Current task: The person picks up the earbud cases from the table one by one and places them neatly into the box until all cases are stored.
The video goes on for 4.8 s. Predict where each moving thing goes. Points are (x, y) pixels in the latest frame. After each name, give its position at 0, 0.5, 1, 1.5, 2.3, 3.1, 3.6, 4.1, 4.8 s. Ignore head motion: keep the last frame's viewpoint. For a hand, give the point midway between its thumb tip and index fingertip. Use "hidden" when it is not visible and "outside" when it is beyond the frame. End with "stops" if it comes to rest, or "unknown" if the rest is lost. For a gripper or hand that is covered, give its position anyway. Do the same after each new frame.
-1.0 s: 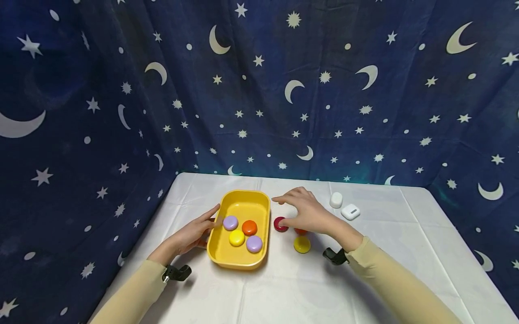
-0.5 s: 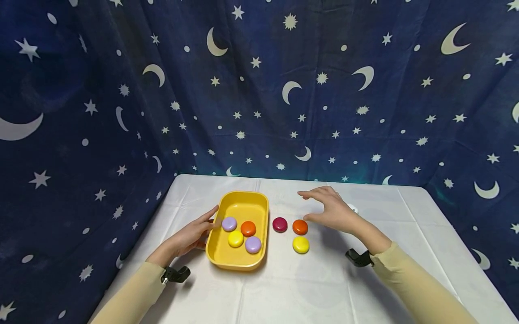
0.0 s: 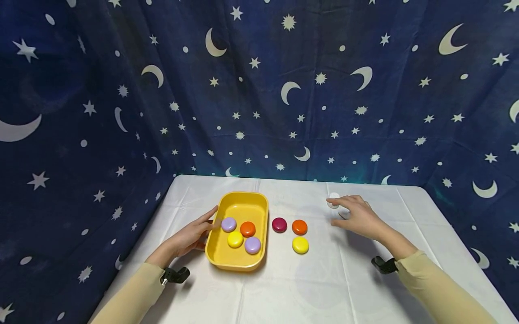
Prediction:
white earbud case with dark slot: (346, 212) (346, 212) (346, 212) (349, 210) (348, 211) (320, 198) (279, 198) (253, 205) (252, 211)
right hand: (332, 213) (349, 210) (353, 210) (351, 212) (352, 213) (323, 199) (282, 199) (255, 206) (252, 212)

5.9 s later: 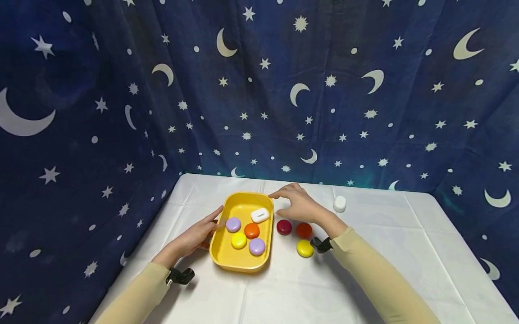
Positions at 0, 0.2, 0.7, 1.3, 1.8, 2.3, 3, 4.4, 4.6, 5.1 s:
white oval earbud case: (340, 203) (340, 203) (340, 203) (340, 203) (340, 203) (340, 203) (342, 201) (336, 200) (330, 196) (299, 192)
right hand: (275, 206) (283, 208) (315, 209) (327, 219) (344, 203) (344, 199) (342, 202) (341, 203) (334, 198) (302, 195)

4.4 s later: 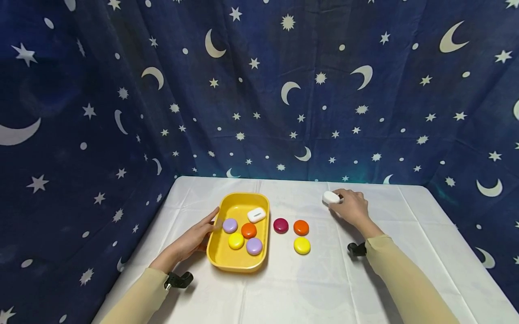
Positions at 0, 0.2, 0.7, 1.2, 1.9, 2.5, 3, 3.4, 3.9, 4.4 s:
white oval earbud case: (331, 197) (324, 193) (294, 190) (263, 195) (243, 206) (238, 210) stops
right hand: (336, 199) (328, 195) (296, 193) (265, 198) (246, 211) (248, 203) (262, 201) (281, 200) (295, 206) (304, 221)

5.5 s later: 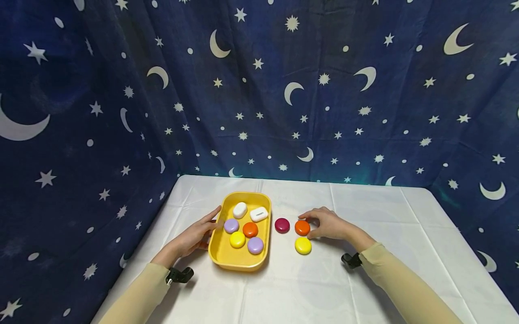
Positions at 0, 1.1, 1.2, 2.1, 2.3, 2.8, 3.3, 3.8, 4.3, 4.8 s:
orange round earbud case: (302, 228) (299, 217) (296, 215) (256, 222) (249, 235) (241, 256) stops
right hand: (305, 230) (300, 220) (296, 217) (257, 225) (250, 237) (247, 241) (260, 231) (283, 224) (295, 227) (301, 238)

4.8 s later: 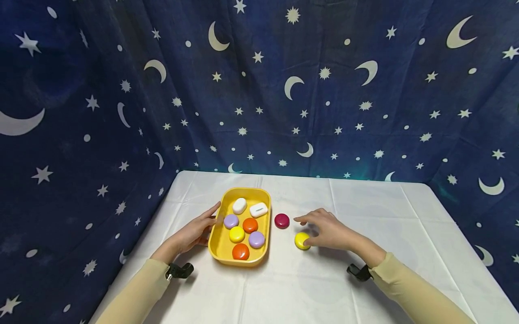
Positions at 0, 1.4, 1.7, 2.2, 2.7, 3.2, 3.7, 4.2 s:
yellow round earbud case: (302, 240) (303, 241) (303, 241) (302, 240) (297, 226) (278, 214) (252, 216) (236, 232)
right hand: (301, 234) (304, 243) (303, 243) (303, 244) (298, 228) (279, 215) (254, 218) (236, 234)

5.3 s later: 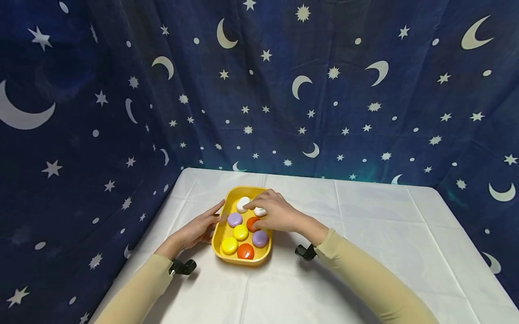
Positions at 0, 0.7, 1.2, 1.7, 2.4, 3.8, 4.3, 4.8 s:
magenta round earbud case: (286, 221) (286, 221) (286, 221) (286, 221) (286, 221) (288, 207) (279, 197) (262, 199)
right hand: (249, 219) (282, 207) (288, 210) (289, 220) (287, 223) (289, 209) (280, 199) (262, 202)

